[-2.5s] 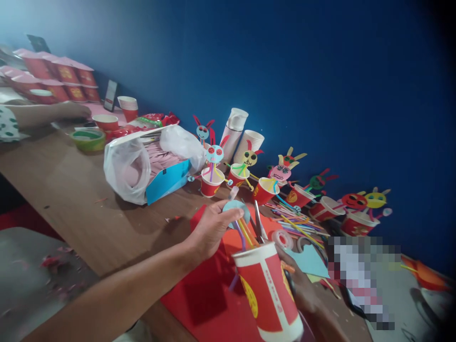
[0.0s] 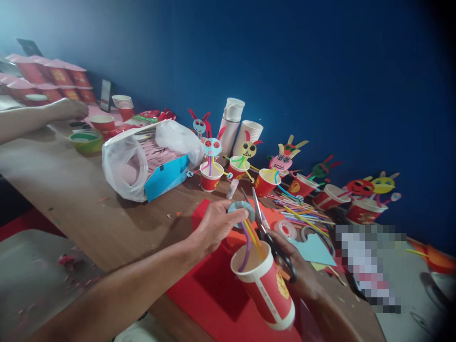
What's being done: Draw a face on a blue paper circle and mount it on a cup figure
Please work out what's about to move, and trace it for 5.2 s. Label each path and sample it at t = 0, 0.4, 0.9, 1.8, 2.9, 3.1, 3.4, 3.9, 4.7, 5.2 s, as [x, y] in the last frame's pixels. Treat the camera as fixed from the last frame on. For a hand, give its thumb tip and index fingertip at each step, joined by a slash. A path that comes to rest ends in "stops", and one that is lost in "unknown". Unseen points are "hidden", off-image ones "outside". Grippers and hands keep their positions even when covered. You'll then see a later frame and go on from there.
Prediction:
red paper cup figure with straws and blue face: [261, 274] [261, 275] [261, 276] [261, 276] [253, 274] [251, 273] [250, 273] [250, 273] [251, 274] [252, 278]
black-handled scissors: [266, 235] [266, 236] [266, 238] [267, 237] [268, 241] stops
left hand: [250, 212]/[253, 217] [251, 213]/[253, 214] [251, 213]/[251, 217] [251, 214]/[251, 218] [253, 216]/[251, 221] [252, 216]/[251, 222] [252, 217]/[251, 223] [252, 217]/[252, 223] [251, 218]/[255, 221] [253, 221]/[254, 226]
right hand: [269, 256]/[257, 232] [272, 258]/[256, 231] [270, 257]/[258, 232] [271, 257]/[259, 234] [273, 257]/[261, 238] [273, 257]/[261, 239] [272, 257]/[262, 242] [272, 258]/[261, 242] [280, 266]/[262, 241] [279, 263]/[262, 241]

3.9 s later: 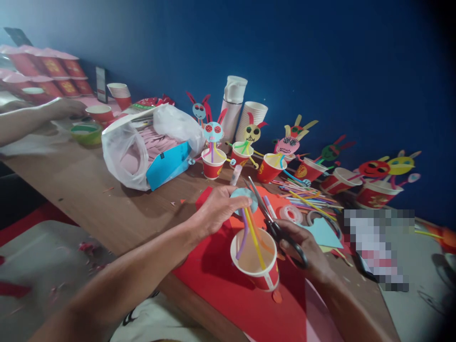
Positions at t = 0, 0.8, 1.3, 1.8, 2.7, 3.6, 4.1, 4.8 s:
red paper cup figure with straws and blue face: [254, 255] [255, 256] [256, 259] [257, 260] [266, 254] [270, 260] [269, 264] [268, 271]
black-handled scissors: [271, 224] [274, 225] [275, 225] [275, 226] hidden [417, 334] stops
left hand: [256, 200]/[255, 207] [255, 202]/[259, 204] [257, 204]/[258, 210] [257, 205]/[256, 211] [258, 202]/[257, 207] [273, 201]/[271, 205] [286, 224]/[297, 225] [306, 235]/[326, 227]
right hand: [277, 240]/[265, 226] [285, 247]/[266, 224] [283, 244]/[267, 225] [280, 244]/[266, 226] unknown

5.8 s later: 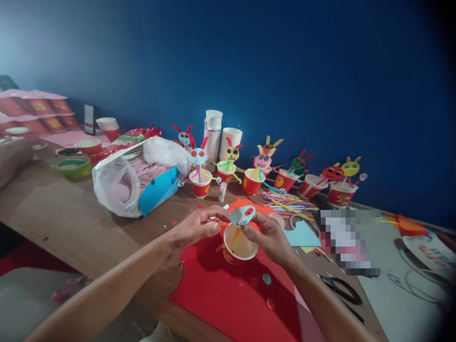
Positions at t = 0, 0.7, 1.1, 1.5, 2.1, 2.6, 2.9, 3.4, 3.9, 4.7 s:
right hand: [242, 226]/[236, 219] [245, 226]/[241, 221] [245, 226]/[240, 221] [243, 228]/[238, 224] [244, 227]/[239, 223] [256, 222]/[250, 216] [263, 243]/[256, 241] [262, 245]/[257, 250] [262, 243]/[256, 249] [261, 245]/[261, 253]

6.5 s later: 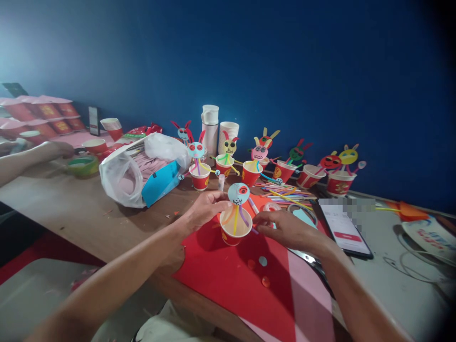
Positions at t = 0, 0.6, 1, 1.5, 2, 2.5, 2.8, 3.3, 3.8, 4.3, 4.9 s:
red paper cup figure with straws and blue face: [235, 224] [235, 224] [235, 224] [235, 224] [234, 225] [234, 225] [234, 226] [230, 224] [224, 221] stops
left hand: [234, 205]/[237, 202] [238, 201]/[237, 205] [238, 202]/[237, 207] [234, 206]/[234, 211] [232, 209]/[235, 213] [233, 211]/[238, 209] [233, 212]/[239, 208] [224, 208]/[229, 208] [220, 204]/[224, 204] stops

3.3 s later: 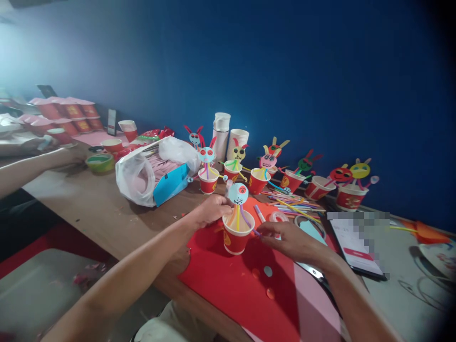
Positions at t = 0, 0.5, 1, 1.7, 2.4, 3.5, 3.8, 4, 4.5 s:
red paper cup figure with straws and blue face: [237, 229] [231, 226] [231, 226] [231, 227] [231, 229] [232, 229] [223, 216] [203, 210] [192, 223]
left hand: [231, 213]/[236, 213] [228, 208]/[232, 209] [228, 210]/[232, 210] [226, 211]/[232, 211] [228, 213]/[233, 212] [229, 214]/[234, 214] [219, 205]/[227, 203] [200, 198]/[205, 196] [188, 211]/[193, 210]
right hand: [262, 237]/[256, 234] [259, 237]/[256, 236] [260, 238]/[256, 237] [260, 238]/[255, 237] [260, 239]/[256, 238] [259, 239]/[255, 238] [266, 232]/[260, 228] [272, 221]/[267, 221] [277, 254]/[272, 260]

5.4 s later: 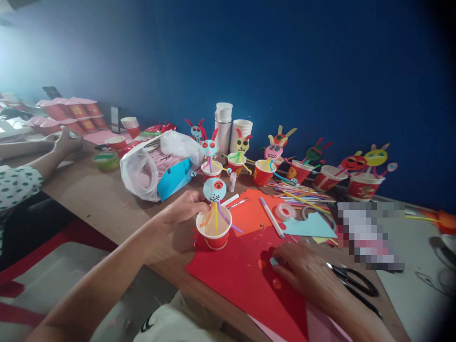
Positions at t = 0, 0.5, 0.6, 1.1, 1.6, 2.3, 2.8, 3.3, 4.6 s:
red paper cup figure with straws and blue face: [214, 224] [220, 222] [224, 221] [230, 217] [221, 213] [192, 187] [236, 196] [246, 219] [213, 186]
left hand: [210, 212]/[216, 208] [216, 210]/[222, 206] [219, 210]/[226, 207] [225, 207]/[229, 206] [218, 203]/[221, 200] [183, 179]/[188, 175] [228, 186]/[231, 186] [235, 204]/[241, 208] [210, 174]/[206, 173]
right hand: [276, 261]/[275, 262] [282, 253]/[278, 260] [284, 252]/[280, 261] [284, 250]/[282, 253] [278, 270]/[274, 271] [267, 266]/[264, 266] [265, 267]/[263, 270] [268, 264]/[264, 268] [293, 242]/[291, 246]

